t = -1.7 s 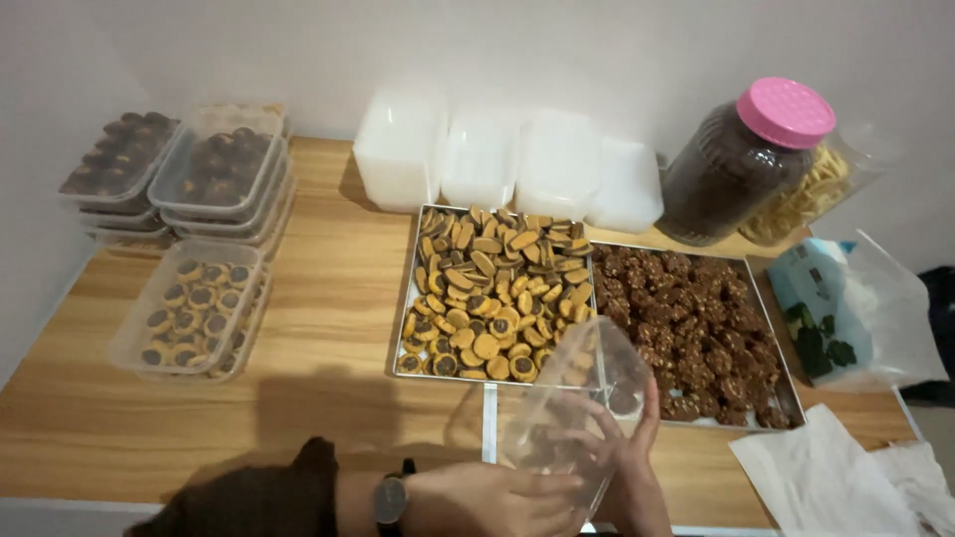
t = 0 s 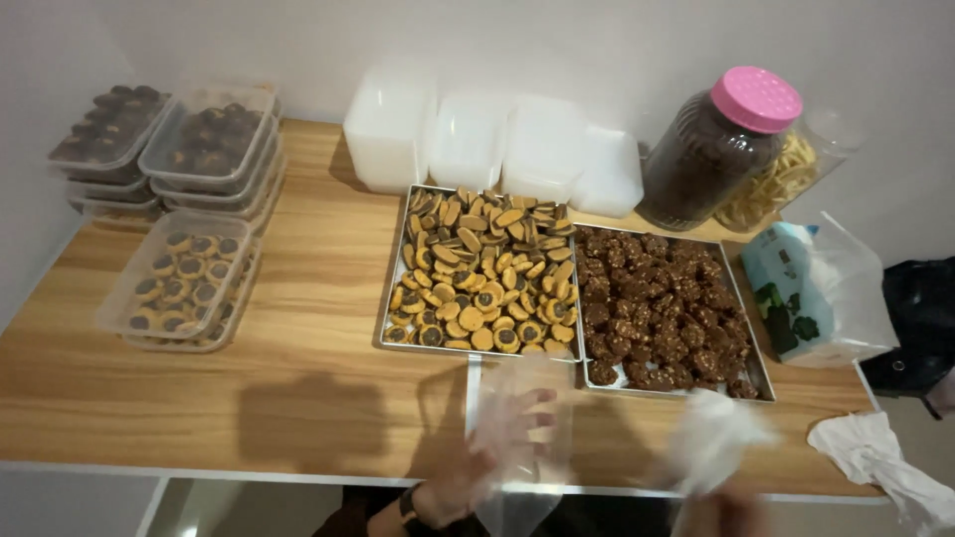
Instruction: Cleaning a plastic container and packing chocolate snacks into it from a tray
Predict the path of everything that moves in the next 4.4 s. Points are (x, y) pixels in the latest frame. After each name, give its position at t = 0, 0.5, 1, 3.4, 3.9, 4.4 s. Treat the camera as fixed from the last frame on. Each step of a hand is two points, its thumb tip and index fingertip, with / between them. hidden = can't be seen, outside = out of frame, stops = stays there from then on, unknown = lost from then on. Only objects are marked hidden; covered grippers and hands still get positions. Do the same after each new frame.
clear plastic container: (522, 445) (534, 467) (499, 408) (543, 475) (539, 471) (491, 434)
white tissue sheet: (713, 440) hidden hidden hidden (577, 457) (524, 489)
left hand: (490, 451)/(532, 373) (535, 485)/(551, 436) (498, 438)/(477, 344) (524, 527)/(530, 421) (521, 529)/(524, 416) (478, 472)/(506, 440)

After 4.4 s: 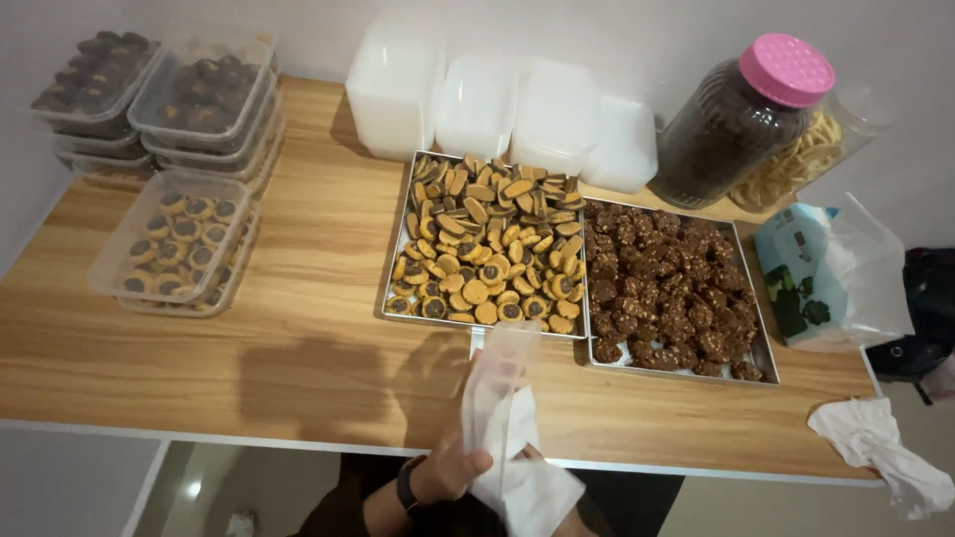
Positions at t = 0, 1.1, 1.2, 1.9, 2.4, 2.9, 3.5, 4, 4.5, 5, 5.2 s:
clear plastic container: (498, 418) (459, 388) (461, 384) (513, 408) (533, 411) (527, 398) (521, 395) stops
white tissue sheet: (525, 470) (941, 454) (901, 438) (809, 416) (814, 436) (813, 443) (824, 451) stops
left hand: (486, 456)/(514, 425) (456, 432)/(398, 327) (460, 433)/(392, 329) (500, 458)/(456, 378) (501, 441)/(481, 429) (510, 437)/(476, 432) (426, 394)/(435, 396) (474, 463)/(457, 349) (472, 430)/(467, 358) (479, 434)/(460, 344) (480, 436)/(457, 346)
right hand: (545, 484)/(509, 483) (920, 497)/(919, 472) (883, 490)/(896, 452) (777, 445)/(822, 427) (812, 440)/(820, 449) (848, 473)/(832, 485) (688, 464)/(699, 444) (581, 441)/(582, 415) (569, 438)/(588, 403) (661, 408)/(670, 381) (698, 333)/(694, 307)

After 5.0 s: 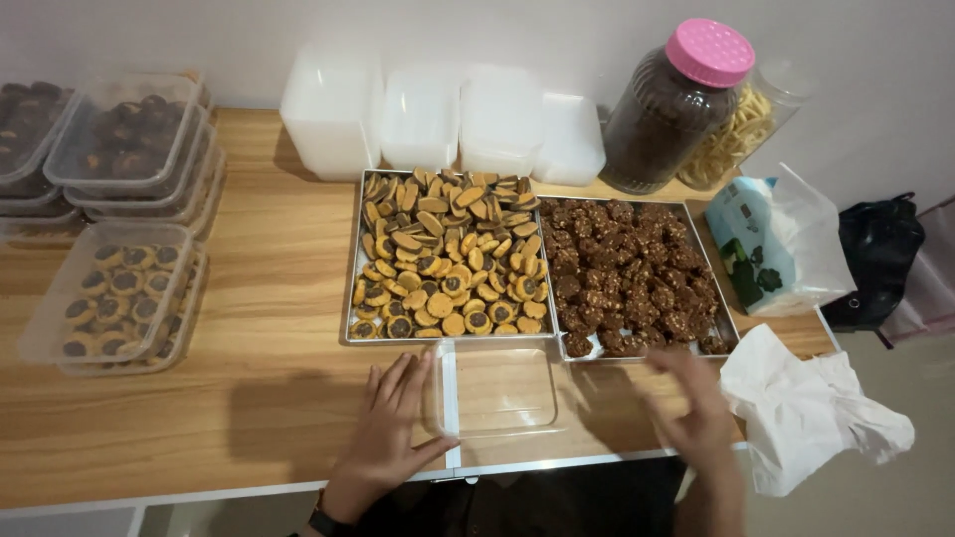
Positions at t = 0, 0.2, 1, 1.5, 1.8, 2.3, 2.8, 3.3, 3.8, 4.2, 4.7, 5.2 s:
chocolate nut cluster: hidden hidden (616, 272) (610, 275) (611, 272) (540, 360) (542, 363) (542, 362) (540, 363) (538, 366) stops
left hand: (461, 439)/(431, 352) (462, 442)/(429, 354) (464, 436)/(436, 353) (465, 437)/(440, 355) (464, 438)/(445, 359) (462, 439)/(449, 363) stops
right hand: (635, 389)/(641, 360) (661, 310)/(654, 285) (615, 277)/(617, 263) (606, 285)/(615, 266) (606, 285)/(617, 264) (546, 376)/(532, 350) (550, 370)/(534, 353) (543, 373)/(534, 350) (533, 369)/(532, 348) (529, 371)/(516, 358) (589, 302)/(586, 282) (578, 270)/(576, 248)

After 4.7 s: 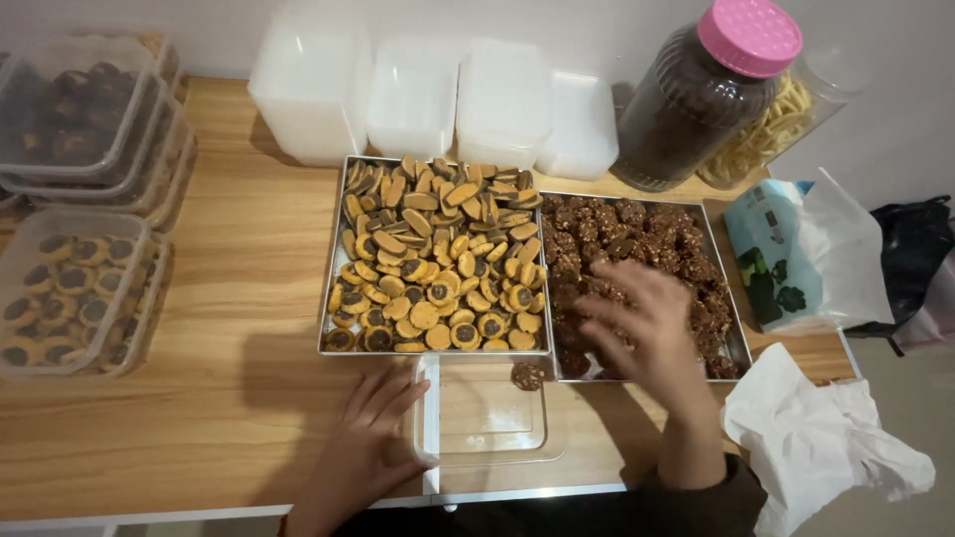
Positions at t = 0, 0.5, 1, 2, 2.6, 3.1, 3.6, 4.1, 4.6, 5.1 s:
chocolate nut cluster: hidden hidden hidden hidden hidden (614, 340) (612, 339) (504, 452) (506, 448) (512, 440)
left hand: (436, 465)/(429, 385) (438, 462)/(429, 383) (438, 460)/(425, 384) (431, 461)/(423, 387) (431, 472)/(421, 412) (413, 485)/(403, 436) (393, 502)/(360, 405) (383, 477)/(368, 422) (412, 506)/(414, 436) (409, 501)/(410, 442)
right hand: (581, 326)/(579, 304) (573, 281)/(572, 257) (578, 280)/(585, 271) (603, 312)/(609, 281) (612, 333)/(630, 309) (596, 348)/(612, 320) (594, 350)/(616, 328) (506, 466)/(503, 434) (513, 470)/(501, 441) (518, 457)/(512, 436)

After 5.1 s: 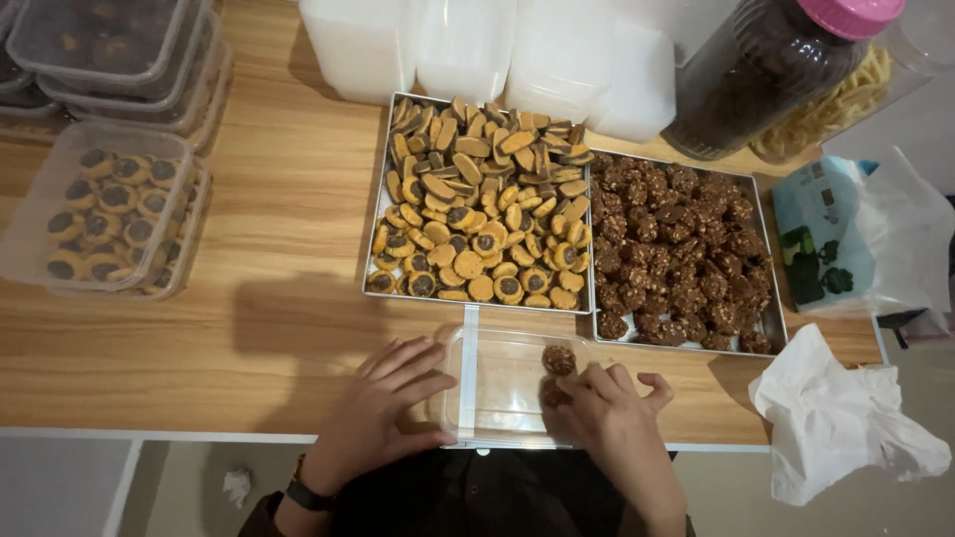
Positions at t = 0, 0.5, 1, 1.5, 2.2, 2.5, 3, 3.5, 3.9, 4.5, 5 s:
chocolate nut cluster: hidden hidden hidden hidden hidden hidden hidden (685, 293) (685, 305) (697, 305) (562, 403)
left hand: (455, 441)/(456, 386) (454, 443)/(453, 387) (454, 447)/(455, 389) (454, 444)/(456, 386) (457, 445)/(458, 384) (457, 445)/(457, 383) (458, 438)/(453, 384) (454, 429)/(450, 374) stops
right hand: (558, 409)/(554, 389) (563, 407)/(554, 390) (556, 406)/(550, 386) (554, 406)/(543, 375) (552, 396)/(549, 382) (551, 407)/(544, 384) (650, 375)/(646, 346) (682, 301)/(684, 276) (680, 320)/(686, 298) (689, 320)/(704, 303) (572, 423)/(563, 401)

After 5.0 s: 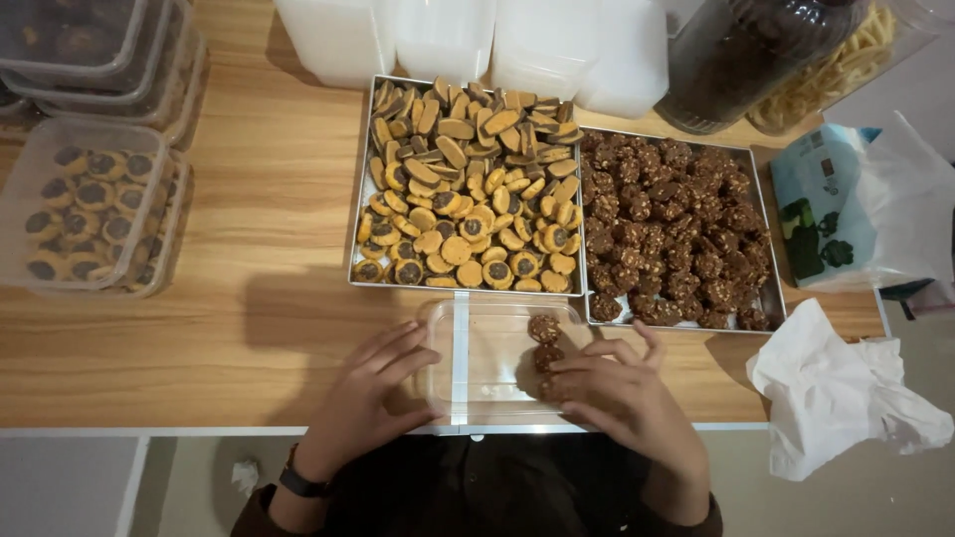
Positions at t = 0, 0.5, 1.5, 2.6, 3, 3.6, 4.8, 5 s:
chocolate nut cluster: (543, 328) (543, 328) (543, 328) (543, 328) (534, 333) (504, 334) (544, 330) (543, 331)
chocolate nut cluster: (548, 358) (548, 358) (548, 358) (546, 357) (538, 361) (518, 369) (520, 364) (529, 366)
chocolate nut cluster: (552, 389) (536, 388) (541, 381) (546, 388) (538, 392) (531, 394) stops
right hand: (563, 409)/(553, 387) (543, 410)/(528, 390) (560, 411)/(537, 393) (555, 387)/(545, 363) (550, 374)/(556, 353) (522, 371)/(496, 340) (506, 383)/(510, 354) (524, 378)/(529, 347)

